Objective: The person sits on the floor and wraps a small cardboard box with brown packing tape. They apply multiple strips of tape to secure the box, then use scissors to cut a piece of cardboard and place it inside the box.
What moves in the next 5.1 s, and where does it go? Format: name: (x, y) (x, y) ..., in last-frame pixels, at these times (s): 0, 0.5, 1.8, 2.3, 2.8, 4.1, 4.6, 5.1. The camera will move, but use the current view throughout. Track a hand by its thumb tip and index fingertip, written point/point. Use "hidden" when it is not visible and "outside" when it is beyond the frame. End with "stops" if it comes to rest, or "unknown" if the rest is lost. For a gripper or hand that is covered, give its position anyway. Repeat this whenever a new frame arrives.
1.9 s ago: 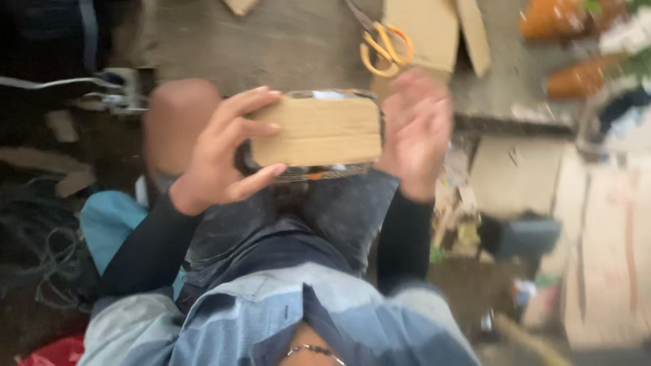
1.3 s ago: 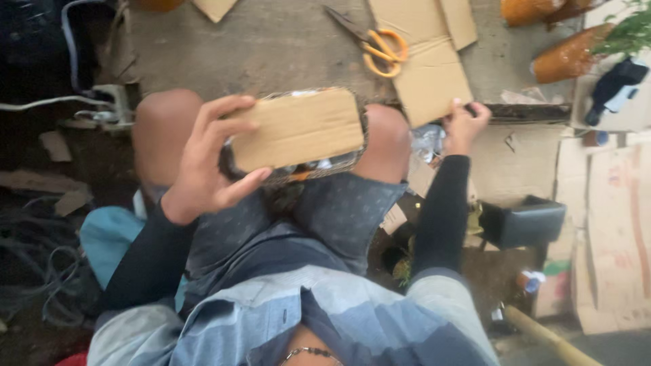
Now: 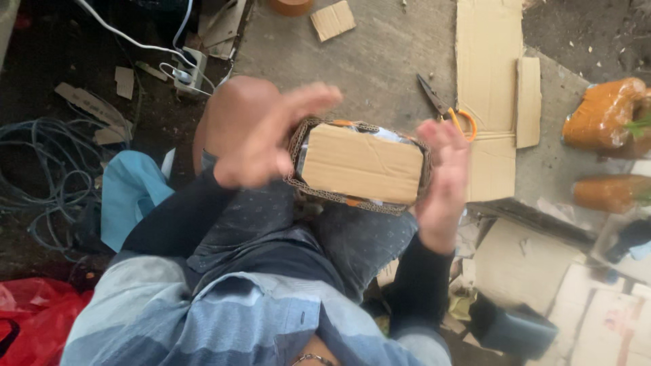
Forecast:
brown packing tape roll: (291, 5) outside (411, 71) (379, 83) (401, 77) (389, 84) (382, 88) (380, 87)
left hand: (309, 147)/(320, 83) outside (382, 102)/(393, 48) (367, 93)/(376, 65) (369, 86)/(386, 45) (371, 99)/(389, 61) (374, 97)/(388, 56) (377, 106)/(384, 67)
right hand: (452, 160)/(440, 132) (441, 110)/(432, 104) (399, 99)/(412, 69) (382, 112)/(415, 58) (394, 104)/(418, 73) (382, 105)/(399, 75) (385, 107)/(398, 80) (379, 116)/(396, 84)

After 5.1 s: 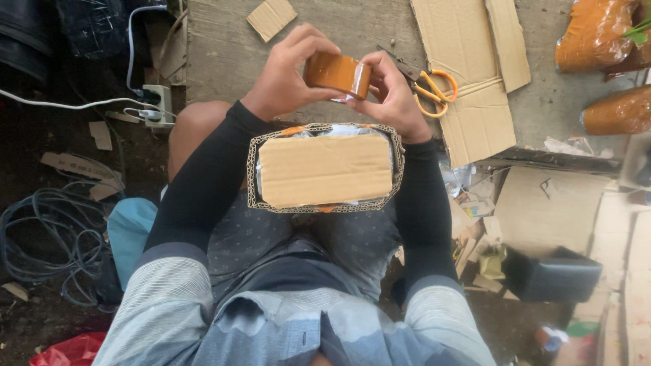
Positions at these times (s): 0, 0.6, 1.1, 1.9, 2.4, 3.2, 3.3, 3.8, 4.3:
brown packing tape roll: (337, 75) (356, 56) (362, 44) (334, 69) (335, 70) (335, 68) (335, 67) (343, 62) (354, 58)
left hand: (341, 95)/(336, 53) (324, 69)/(340, 42) (328, 51)/(332, 28) (314, 39)/(325, 45) (314, 39)/(328, 41) (313, 39)/(326, 38) (314, 39)/(327, 39) (310, 31)/(321, 16) (326, 54)/(334, 43)
right hand: (348, 104)/(356, 65) (354, 88)/(360, 44) (332, 84)/(353, 43) (334, 87)/(359, 56) (334, 85)/(361, 58) (332, 85)/(364, 63) (333, 86)/(366, 56) (338, 91)/(350, 62) (330, 92)/(349, 58)

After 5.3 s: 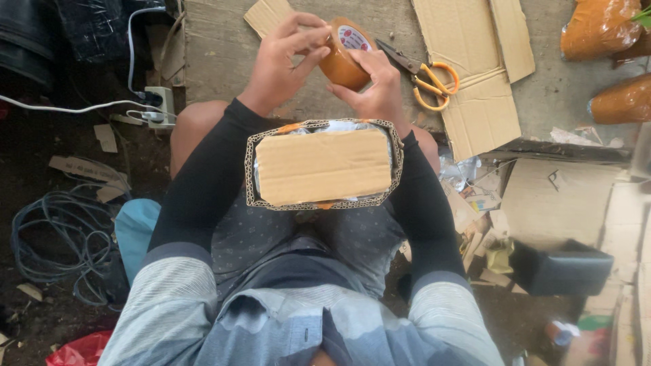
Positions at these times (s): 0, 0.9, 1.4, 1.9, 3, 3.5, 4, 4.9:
brown packing tape roll: (347, 54) (343, 53) (341, 75) (425, 110) (373, 152) (368, 184) (341, 263) (336, 273)
left hand: (325, 53)/(329, 32) (323, 62)/(320, 57) (330, 57)/(325, 39) unknown
right hand: (329, 90)/(346, 51) (330, 66)/(346, 39) (344, 63)/(348, 52) (445, 124)/(436, 75) (449, 121)/(390, 106) (438, 164)/(377, 137) (383, 292)/(360, 215) (375, 293)/(354, 227)

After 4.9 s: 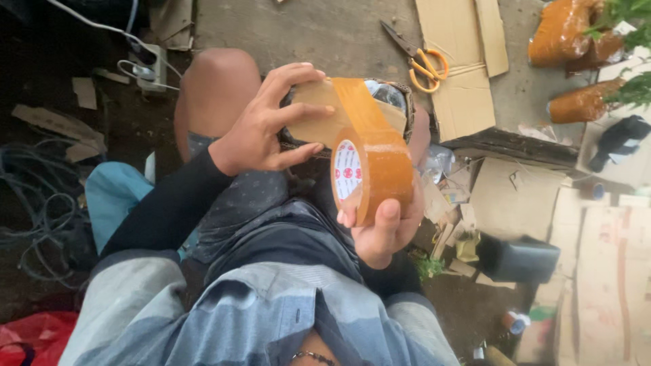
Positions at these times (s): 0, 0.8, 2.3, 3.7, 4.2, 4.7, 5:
small cardboard box: (341, 115) (338, 126) (339, 78) (337, 65) (337, 73) stops
brown packing tape roll: (372, 178) (346, 189) (314, 162) (320, 157) stops
left hand: (319, 149)/(326, 111) (308, 154)/(311, 113) (296, 130)/(356, 122) (339, 118)/(346, 38) (314, 115)/(325, 52) (257, 242)/(344, 252) (247, 230)/(336, 245)
right hand: (401, 204)/(373, 162) (361, 239)/(335, 227) (322, 179)/(312, 164) (403, 101)/(404, 89) (330, 116)/(361, 80) (440, 110)/(433, 104) (437, 112)/(432, 110)

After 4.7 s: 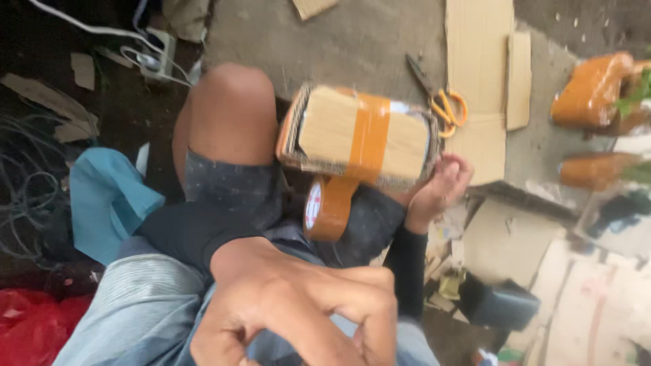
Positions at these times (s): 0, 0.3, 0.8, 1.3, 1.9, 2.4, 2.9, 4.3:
small cardboard square: hidden hidden outside outside outside (334, 15) (355, 39) (355, 39)
left hand: outside (247, 362)/outside (261, 36)/(251, 21) (237, 62)/(219, 31) (262, 78)/(259, 40) (270, 69)/(274, 51) (253, 89)/(254, 64) (220, 80)/(208, 67)
right hand: (455, 163)/(448, 154) (450, 163)/(447, 159) (484, 89)/(498, 94) outside (328, 22)/outside outside (416, 41)/(426, 63) (450, 94)/(458, 86)

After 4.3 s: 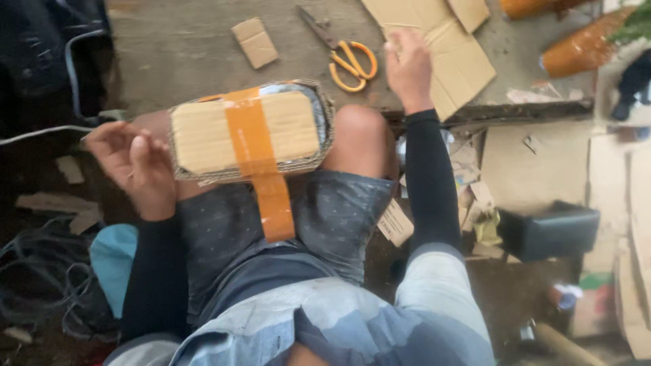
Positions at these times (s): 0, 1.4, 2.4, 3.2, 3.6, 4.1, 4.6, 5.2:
small cardboard box: (247, 132) (247, 132) (247, 132) (247, 132) (247, 132) (247, 132) (250, 132) (265, 149)
brown packing tape roll: (277, 216) (284, 214) (273, 226) (274, 218) (280, 243) (226, 263) (205, 270) (195, 217)
small dark blade: hidden (408, 94) hidden (335, 178) (307, 160) (330, 116) (358, 65) (358, 65)
left hand: (144, 137)/(126, 131) (306, 236)/(285, 190) (302, 249)/(286, 192) (306, 239)/(295, 178) (306, 255)/(310, 207) (243, 274)/(272, 222) (195, 284)/(247, 227) (231, 237)/(208, 91)
right hand: (388, 45)/(393, 33) (413, 94)/(415, 87) (403, 131)/(406, 139) (306, 185)/(358, 153) (283, 172)/(317, 144) (418, 17)/(423, 21) (309, 178)/(294, 66) (278, 236)/(296, 162)

